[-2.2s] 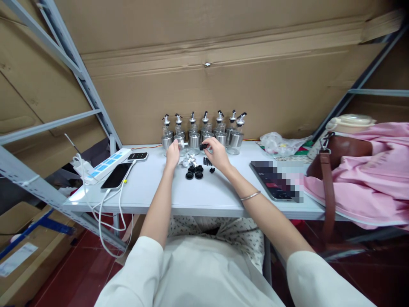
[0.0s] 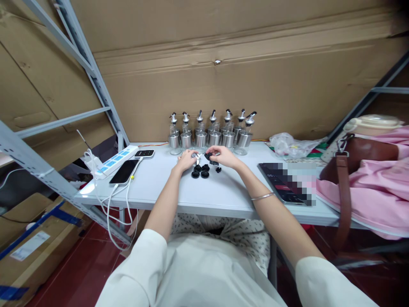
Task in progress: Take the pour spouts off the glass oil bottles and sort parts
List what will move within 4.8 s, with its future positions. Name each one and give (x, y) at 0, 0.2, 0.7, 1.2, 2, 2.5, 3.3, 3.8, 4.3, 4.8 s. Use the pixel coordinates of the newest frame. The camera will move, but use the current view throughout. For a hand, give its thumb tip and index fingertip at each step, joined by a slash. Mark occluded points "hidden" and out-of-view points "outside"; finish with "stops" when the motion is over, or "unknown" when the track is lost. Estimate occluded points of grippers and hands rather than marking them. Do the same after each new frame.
glass oil bottle with steel sleeve: (244, 140) (244, 140) (244, 140) (244, 140) (243, 140) (247, 140) (231, 162) (236, 164) (238, 167) (237, 157)
steel pour spout: (250, 119) (250, 119) (250, 119) (250, 119) (250, 120) (256, 122) (246, 123) (252, 120) (263, 131) (250, 135)
black spout lever: (253, 113) (253, 113) (253, 113) (253, 113) (252, 115) (261, 116) (239, 105) (254, 117) (267, 128) (253, 135)
left hand: (196, 159)/(199, 154) (195, 157)/(199, 154) (196, 156)/(199, 155) (196, 156)/(199, 154) (188, 149)/(181, 142) (199, 148)/(195, 136) (224, 182)/(240, 167) (228, 179)/(247, 168) (241, 182)/(245, 169) (250, 169)/(240, 154)
right hand: (210, 158)/(206, 155) (212, 162)/(205, 160) (209, 165)/(201, 163) (208, 168)/(201, 166) (243, 124)/(253, 118) (251, 126)/(254, 119) (241, 97)/(238, 125) (269, 96)/(242, 119) (243, 126)/(250, 136) (240, 136)/(243, 133)

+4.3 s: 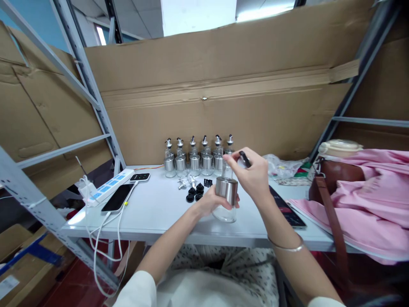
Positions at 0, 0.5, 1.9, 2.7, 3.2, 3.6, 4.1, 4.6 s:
glass oil bottle with steel sleeve: (226, 192) (227, 181) (230, 163) stops
steel pour spout: (242, 160) (234, 161) (233, 152) (203, 174) (205, 178) stops
black spout lever: (245, 159) (237, 161) (234, 150) (205, 171) (207, 173) stops
left hand: (232, 207)/(235, 193) (240, 192)/(230, 177) (179, 168)/(172, 161) (208, 177)/(204, 177) (209, 180)/(204, 183) stops
right hand: (227, 155)/(234, 163) (227, 162)/(230, 158) (228, 148)/(229, 149) (199, 176)/(204, 170) (202, 178)/(206, 172) stops

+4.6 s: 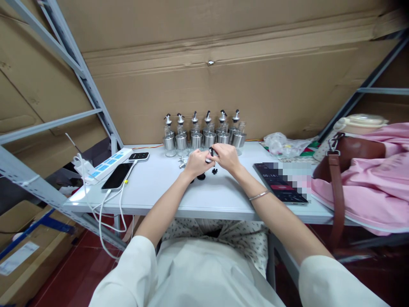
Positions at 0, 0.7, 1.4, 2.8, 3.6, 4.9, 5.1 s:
steel pour spout: (209, 158) (210, 161) (200, 153) (200, 154) (200, 154) (205, 157) (204, 154)
black spout lever: (212, 151) (214, 155) (220, 159) (214, 162) (214, 162) hidden hidden
left hand: (212, 160)/(207, 163) (212, 162)/(209, 164) (203, 153)/(199, 158) (204, 154)/(200, 157) (204, 154)/(200, 158) (208, 159)/(207, 158) (202, 154)/(206, 154)
right hand: (206, 155)/(210, 152) (211, 152)/(216, 157) (222, 157)/(219, 157) (218, 160)/(207, 162) (219, 161)/(209, 164) (208, 151)/(218, 155) (210, 150)/(216, 157)

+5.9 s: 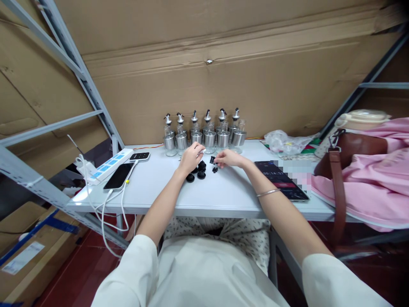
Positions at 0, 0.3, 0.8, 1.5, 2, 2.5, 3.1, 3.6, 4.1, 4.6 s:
left hand: (201, 153)/(205, 152) (201, 153)/(205, 152) (201, 153)/(205, 152) (201, 153)/(205, 152) (201, 154)/(205, 152) (201, 154)/(205, 152) (203, 153)/(205, 153) (208, 150)/(206, 146) (208, 150)/(207, 144) (207, 148)/(201, 156)
right hand: (213, 162)/(217, 165) (215, 165)/(217, 168) (213, 166)/(217, 169) (208, 171)/(212, 171) (210, 173)/(214, 171) (212, 174)/(215, 171) (218, 176)/(216, 170) (209, 155)/(211, 159) (208, 144)/(211, 152) (209, 142)/(210, 153)

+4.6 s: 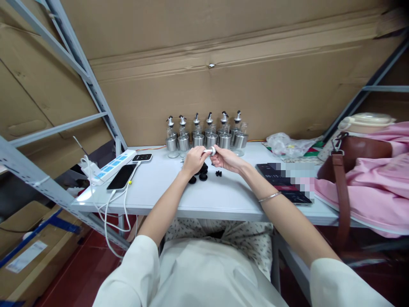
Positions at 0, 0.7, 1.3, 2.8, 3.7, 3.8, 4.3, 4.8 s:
steel pour spout: (210, 151) (198, 147) (193, 149) (190, 158) stops
black rubber stopper: (215, 151) (203, 148) (200, 149) (204, 168) (196, 171) stops
left hand: (209, 150)/(203, 158) (198, 141)/(189, 152) (196, 141)/(186, 154) (187, 164)/(192, 155) (192, 163)/(190, 151) (191, 163)/(190, 151) (187, 161)/(189, 149) (187, 159)/(190, 149)
right hand: (211, 144)/(212, 155) (202, 150)/(205, 153) (202, 154)/(200, 152) (208, 171)/(202, 169) (198, 182)/(197, 178) (199, 183)/(198, 178) (245, 114)/(244, 111) (235, 117)/(239, 114)

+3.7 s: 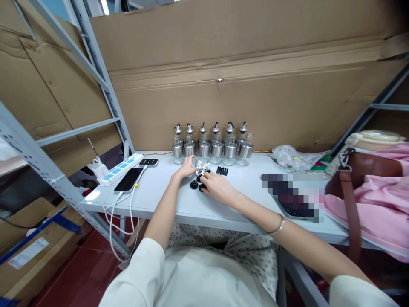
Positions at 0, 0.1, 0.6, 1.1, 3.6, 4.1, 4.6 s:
glass oil bottle with steel sleeve: (240, 145) (240, 145) (240, 145) (240, 145) (207, 155) (210, 156) (214, 155)
steel pour spout with black lever: (243, 128) (243, 128) (243, 128) (243, 128) (210, 134) (215, 132) (225, 125)
left hand: (197, 170)/(196, 158) (196, 170)/(196, 158) (193, 167)/(194, 156) (193, 165)/(196, 156) (218, 162)/(208, 153) unknown
right hand: (203, 189)/(202, 185) (204, 190)/(203, 185) (251, 126)/(250, 122) (241, 127)/(245, 124) (204, 142)/(203, 130) (209, 141)/(208, 127) (225, 132)/(217, 124)

